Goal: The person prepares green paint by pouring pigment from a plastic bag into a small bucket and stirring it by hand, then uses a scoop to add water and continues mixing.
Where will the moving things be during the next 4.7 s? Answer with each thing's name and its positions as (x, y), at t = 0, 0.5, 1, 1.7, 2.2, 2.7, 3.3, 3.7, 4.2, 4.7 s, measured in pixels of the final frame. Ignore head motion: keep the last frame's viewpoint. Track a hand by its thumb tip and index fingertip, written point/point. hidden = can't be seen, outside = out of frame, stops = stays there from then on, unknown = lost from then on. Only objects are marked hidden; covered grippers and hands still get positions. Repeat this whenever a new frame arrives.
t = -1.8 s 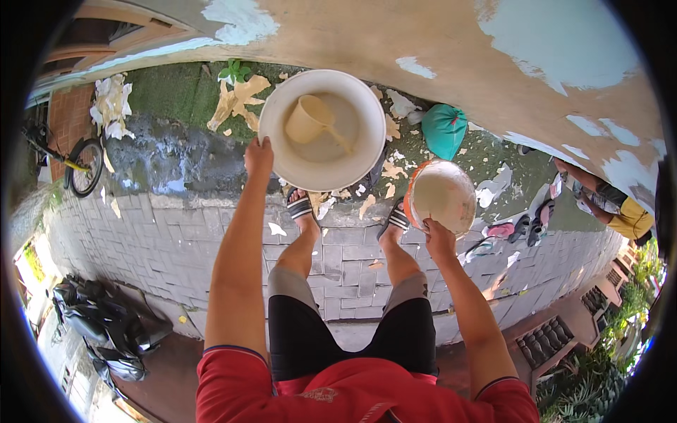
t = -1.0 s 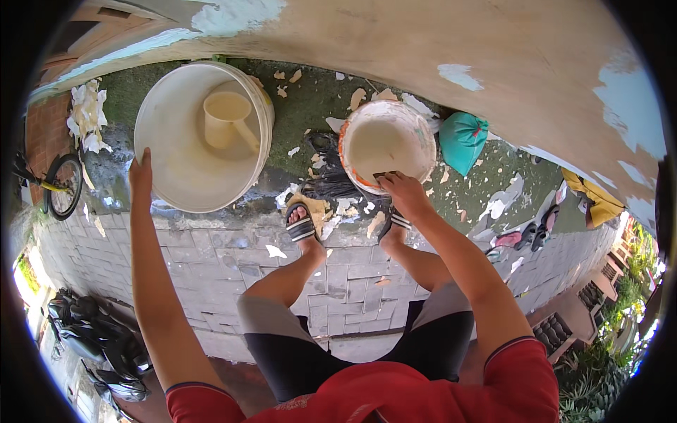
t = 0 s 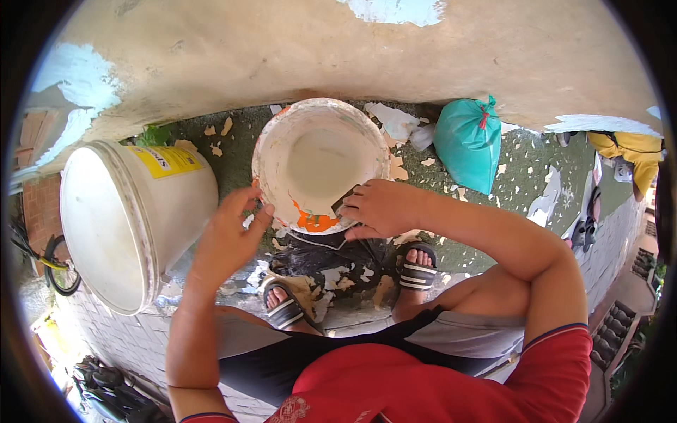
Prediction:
small paint-stained orange bucket: (320, 165) (321, 165) (321, 165) (321, 165) (321, 165) (321, 165) (321, 165) (321, 165) (306, 163) (290, 165)
small flat paint-stained scraper: (345, 202) (343, 170) (417, 118) (404, 110) stops
plastic bag of green pigment: (469, 143) (469, 143) (469, 143) (469, 143) (469, 143) (466, 145) (471, 151) (470, 160) (469, 158) (453, 166)
left hand: (267, 209)/(257, 192) (264, 218)/(256, 202) (263, 232)/(252, 211) (269, 241)/(258, 218) (271, 249)/(259, 222) (279, 256)/(268, 229) (292, 248)/(281, 219) (275, 186)/(254, 181) (251, 179)/(247, 179) (233, 175)/(223, 175)
right hand: (356, 235)/(350, 213) (351, 177)/(346, 167) (431, 115)/(427, 108) (424, 116)/(421, 111) (486, 124)/(502, 137) (477, 115)/(488, 114) (506, 132)/(510, 138) (513, 155)/(513, 155) (509, 157)/(509, 155) (498, 164)/(498, 162)

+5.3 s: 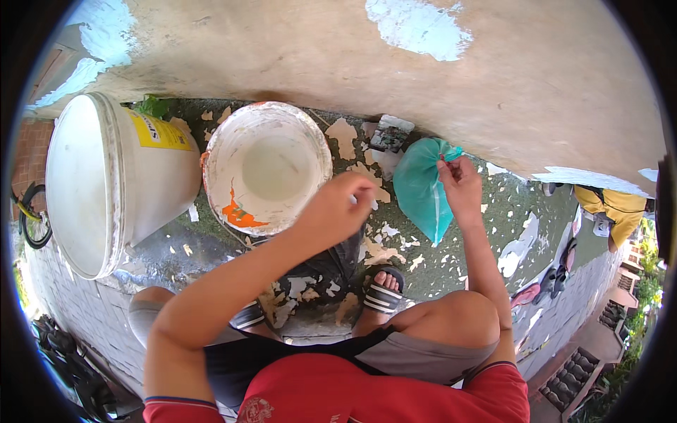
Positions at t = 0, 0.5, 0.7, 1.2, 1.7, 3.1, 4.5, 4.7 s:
plastic bag of green pigment: (425, 186) (433, 188) (434, 187) (432, 188) (433, 188) (446, 190) stops
red string tie: hidden hidden (425, 161) (421, 163) (427, 160) (441, 157) (451, 162) (452, 156)
left hand: (370, 194)/(372, 188) (430, 160)/(430, 161) (424, 164)/(423, 162) (412, 174)/(416, 164) (413, 166)/(419, 157) (428, 159)/(430, 155) (439, 166)/(444, 159) (439, 164)/(441, 155)
right hand: (440, 165)/(444, 166) (433, 172)/(431, 159) (431, 171)/(429, 161) (425, 169)/(425, 163) (425, 168)/(429, 159) (448, 160)/(452, 156) (449, 171)/(450, 165) (449, 157)/(449, 154)

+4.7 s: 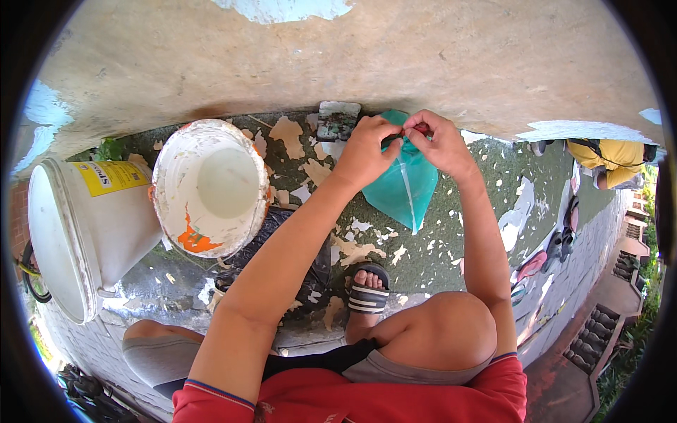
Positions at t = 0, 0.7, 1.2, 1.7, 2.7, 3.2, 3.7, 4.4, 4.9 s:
small paint-stained orange bucket: (210, 188) (210, 188) (210, 188) (210, 188) (210, 188) (210, 188) (203, 185) (193, 200) (179, 211)
left hand: (399, 143)/(400, 133) (391, 133)/(387, 129) (394, 134)/(390, 128) (396, 133)/(390, 131) (402, 144)/(399, 138) (371, 136)/(368, 139) (209, 236)/(207, 229) (171, 244)/(172, 242) (160, 245)/(159, 252)
right hand: (410, 133)/(410, 129) (398, 137)/(406, 125) (400, 138)/(403, 130) (407, 139)/(407, 131) (413, 147)/(415, 139) stops

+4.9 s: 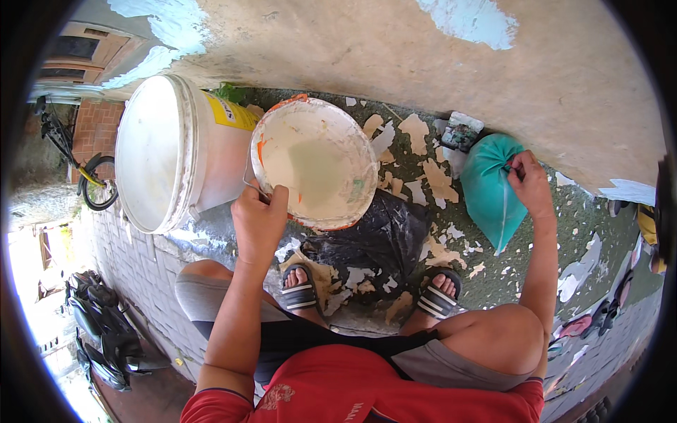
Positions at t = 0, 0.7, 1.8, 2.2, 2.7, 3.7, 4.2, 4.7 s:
small paint-stained orange bucket: (314, 162) (319, 158) (313, 156) (306, 163) (292, 159) (297, 135) (338, 139) (336, 146)
left hand: (277, 188)/(270, 194) (279, 185)/(270, 191) (276, 179)/(268, 182) (273, 182)/(264, 187) (286, 183)/(275, 188) (288, 183)/(281, 177) (284, 164)/(283, 154) (290, 162)/(294, 162)

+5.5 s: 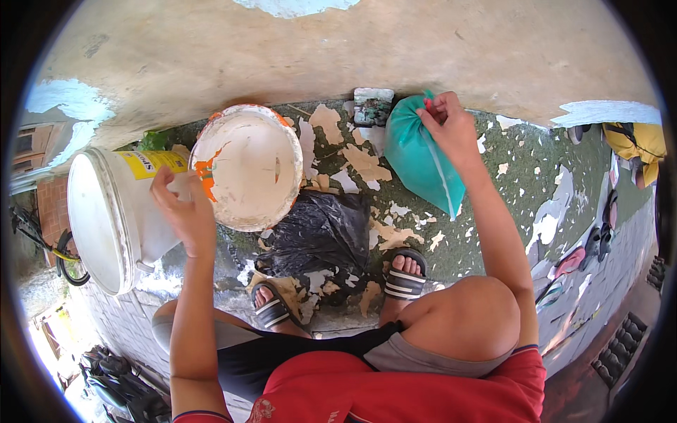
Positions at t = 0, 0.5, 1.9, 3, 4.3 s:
left hand: (194, 177)/(176, 169) (414, 120)/(413, 109) (421, 111)/(415, 113) (416, 117)/(414, 110) (423, 117)/(419, 108)

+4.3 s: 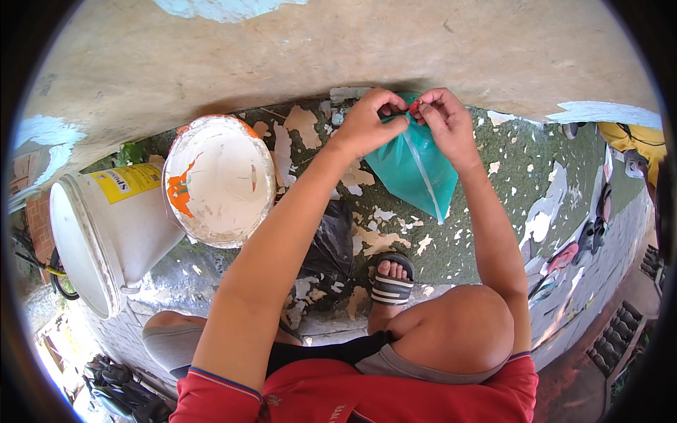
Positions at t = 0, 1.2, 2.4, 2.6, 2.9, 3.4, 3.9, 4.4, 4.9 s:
plastic bag of green pigment: (413, 162) (407, 155) (413, 154) (412, 162) (412, 162) (417, 177) (416, 179) (341, 227) (313, 237)
red string tie: (414, 108) (410, 128) (469, 128) (478, 128) (478, 128) (478, 128) hidden hidden hidden
left hand: (408, 118)/(403, 107) (389, 103)/(385, 107) (398, 110)/(386, 100) (395, 112)/(383, 100) (390, 108)/(384, 106) (418, 127)/(406, 116) (380, 137)/(386, 120) (308, 156)/(359, 136) (296, 190)/(324, 182)
right hand: (420, 106)/(420, 103) (424, 141)/(427, 135) (452, 125)/(457, 107) (403, 119)/(404, 103) (408, 113)/(410, 106) (434, 119)/(430, 118) (474, 164)/(465, 156) (225, 196)/(245, 188) (211, 195)/(225, 185)

